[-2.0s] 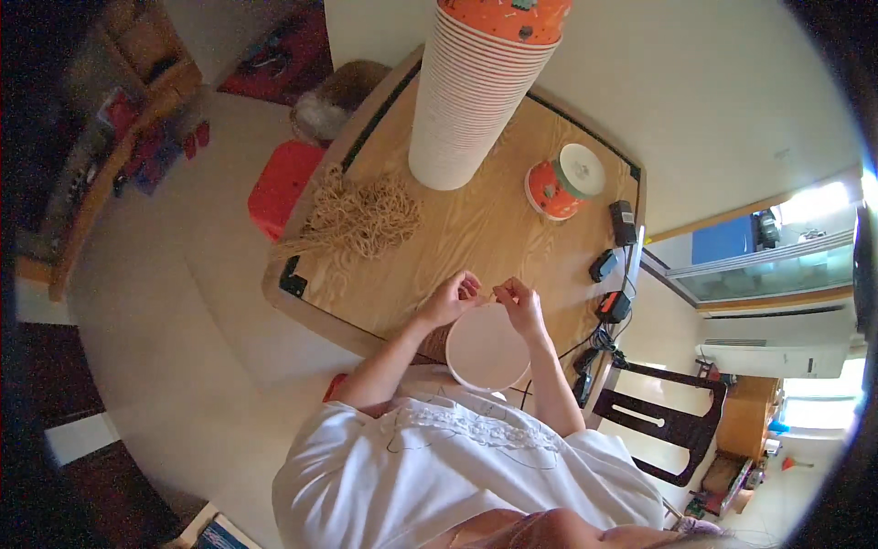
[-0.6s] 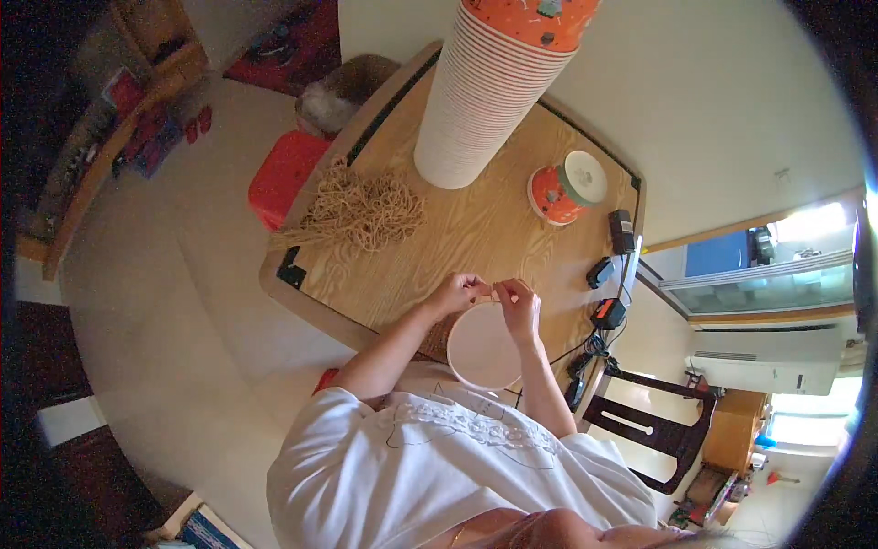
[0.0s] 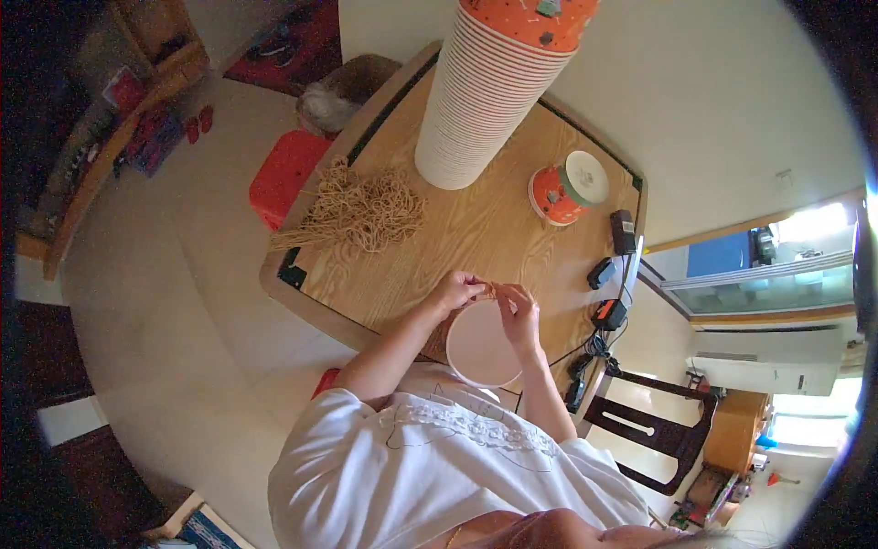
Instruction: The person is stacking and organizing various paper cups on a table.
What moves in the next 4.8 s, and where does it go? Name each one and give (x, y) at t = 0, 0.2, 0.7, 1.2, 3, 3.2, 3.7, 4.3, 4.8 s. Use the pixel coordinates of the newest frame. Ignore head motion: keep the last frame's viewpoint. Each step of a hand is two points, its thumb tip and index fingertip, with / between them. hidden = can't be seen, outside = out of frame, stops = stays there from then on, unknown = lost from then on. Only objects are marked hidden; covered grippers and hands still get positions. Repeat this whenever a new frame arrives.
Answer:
left hand: (487, 286)/(487, 290) (486, 286)/(485, 289) (483, 287)/(482, 284) (474, 286)/(475, 280) (482, 285)/(480, 284) (477, 283)/(475, 282) stops
right hand: (500, 296)/(497, 287) (497, 290)/(496, 289) (491, 287)/(494, 284) (492, 291)/(497, 284) (487, 290)/(489, 291) (487, 290)/(489, 291) (487, 281)/(489, 282) stops

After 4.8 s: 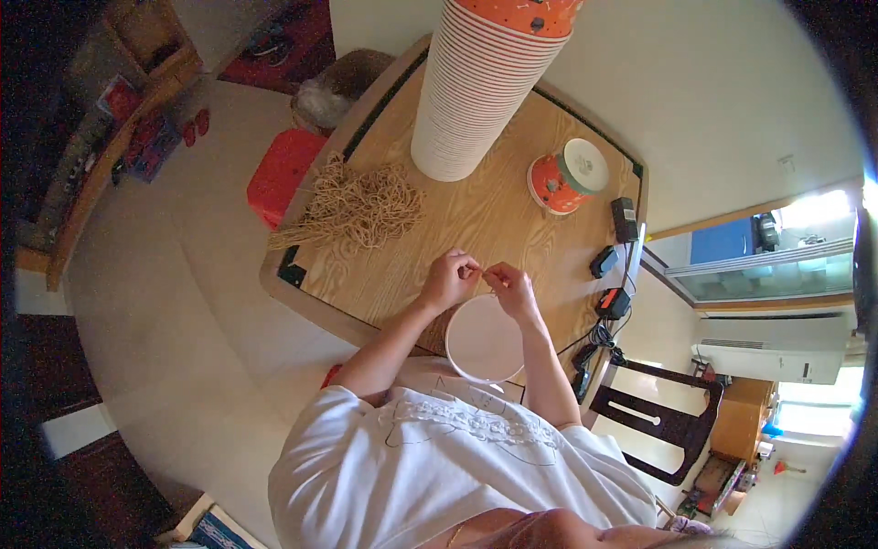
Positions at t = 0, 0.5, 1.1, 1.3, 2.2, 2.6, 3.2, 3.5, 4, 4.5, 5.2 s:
piece of tan twine: (481, 272) (481, 268) (478, 273) (474, 270) (485, 268) (491, 263) (466, 264) (467, 266) (460, 268) (485, 280) (484, 295)
left hand: (477, 272)/(475, 269) (478, 265)/(476, 260) (470, 268)/(465, 265) (468, 265)/(462, 262) (481, 262)/(476, 261) (488, 258)/(487, 257) (464, 251)/(461, 252) (467, 257)/(462, 258) (461, 259)/(457, 258) (481, 280)/(481, 277) (478, 290)/(473, 286)
right hand: (486, 275)/(488, 275) (486, 275)/(487, 273) (489, 275)/(490, 275) (486, 277)/(488, 277) (490, 275)/(490, 276) (496, 261)/(492, 269) (496, 277)/(496, 285) (493, 276)/(487, 282) (486, 283)/(484, 291) (492, 275)/(486, 284) (493, 301)/(492, 305)

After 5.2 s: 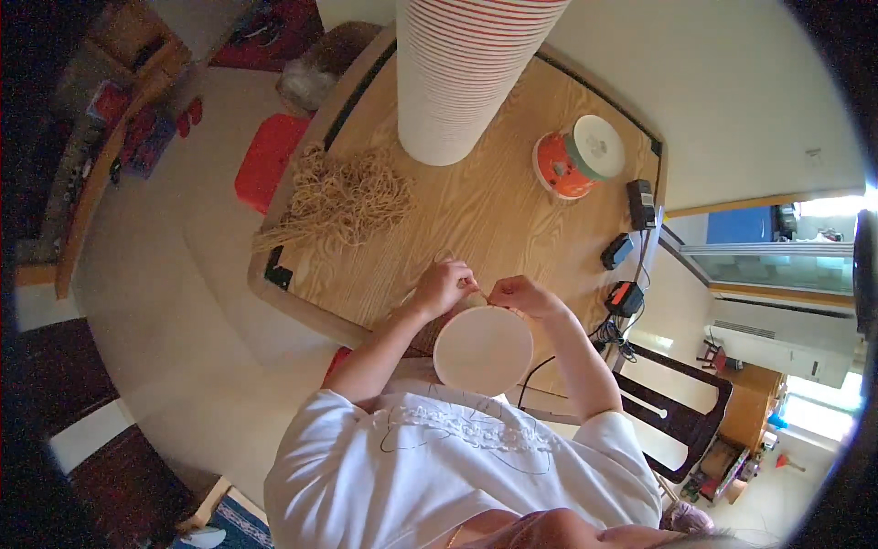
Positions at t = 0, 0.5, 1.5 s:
right hand: (491, 301)/(490, 304) (493, 304)/(491, 309) (507, 315)/(507, 303)

